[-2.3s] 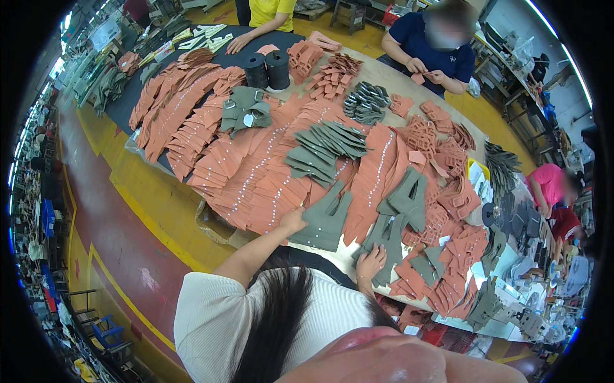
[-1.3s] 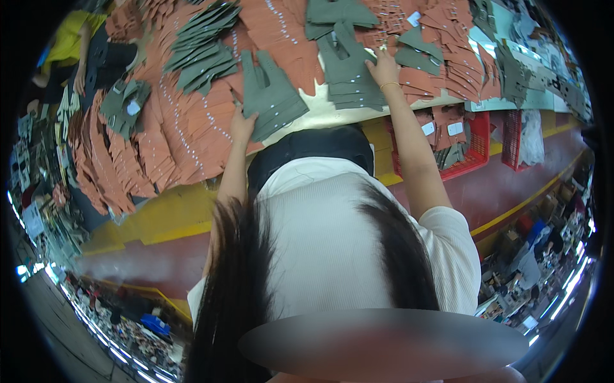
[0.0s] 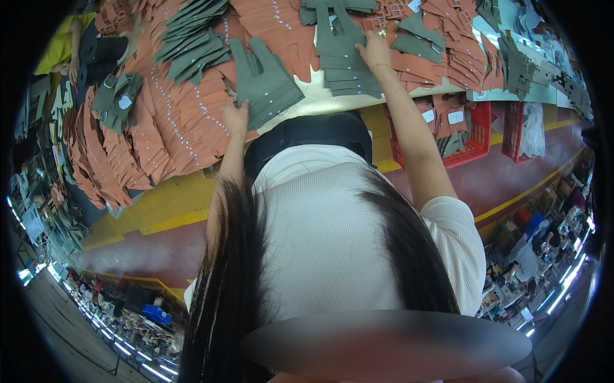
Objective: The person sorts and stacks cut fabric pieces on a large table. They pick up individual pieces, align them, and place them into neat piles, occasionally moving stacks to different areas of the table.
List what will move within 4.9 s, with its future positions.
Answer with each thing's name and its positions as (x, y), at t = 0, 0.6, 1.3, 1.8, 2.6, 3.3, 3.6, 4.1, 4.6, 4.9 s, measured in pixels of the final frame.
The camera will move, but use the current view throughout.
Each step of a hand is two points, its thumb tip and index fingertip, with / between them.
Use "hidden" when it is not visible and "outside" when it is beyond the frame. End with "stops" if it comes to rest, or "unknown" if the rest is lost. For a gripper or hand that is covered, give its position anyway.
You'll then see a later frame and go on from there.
stack of green slotted fabric pieces: (263, 86) (263, 86) (263, 86) (263, 86) (263, 86) (264, 84) (258, 87) (181, 143) (187, 133) (242, 83)
stack of green slotted fabric pieces: hidden hidden hidden hidden hidden hidden hidden (273, 91) (270, 93) (330, 51)
small bunch of green fabric pieces: (341, 42) (337, 40) (330, 16) (340, 19) (340, 19) (340, 19) (340, 19) (340, 19) (340, 19) hidden
small bunch of green fabric pieces: hidden hidden (352, 73) (351, 74) (356, 70) (360, 84) (347, 73) (353, 75) (353, 75) hidden
left hand: (247, 101)/(239, 100) (248, 102)/(238, 100) (248, 101)/(239, 101) (247, 102)/(239, 101) (249, 100)/(241, 99) (253, 101)/(242, 103) (241, 99)/(234, 99) (178, 149)/(174, 148) (189, 138)/(185, 136) (232, 96)/(227, 91)
right hand: (356, 45)/(363, 34) (354, 48)/(362, 38) (348, 31)/(352, 19) (370, 58)/(377, 52) (378, 66)/(375, 65) (374, 78)/(371, 71) (341, 70)/(341, 55) (295, 91)/(302, 82) (294, 92)/(303, 86) (346, 48)/(359, 46)

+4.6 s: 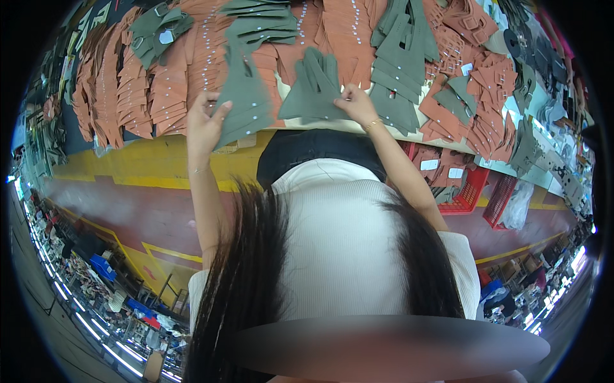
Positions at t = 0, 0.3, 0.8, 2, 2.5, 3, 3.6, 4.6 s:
stack of green slotted fabric pieces: (243, 96) (311, 74) (318, 76) (308, 68) (304, 73) (304, 74) (303, 85) (293, 96)
stack of green slotted fabric pieces: (314, 92) (393, 82) (386, 70) (370, 34) stops
left hand: (229, 102)/(223, 98) (286, 80)/(281, 73) (296, 73)/(288, 67) (308, 79)/(319, 74) (301, 82)/(313, 80) (301, 76)/(314, 79) (304, 80)/(316, 82) (291, 97)/(305, 97)
right hand: (337, 100)/(347, 99) (409, 85)/(420, 89) (395, 83)/(411, 84) unknown

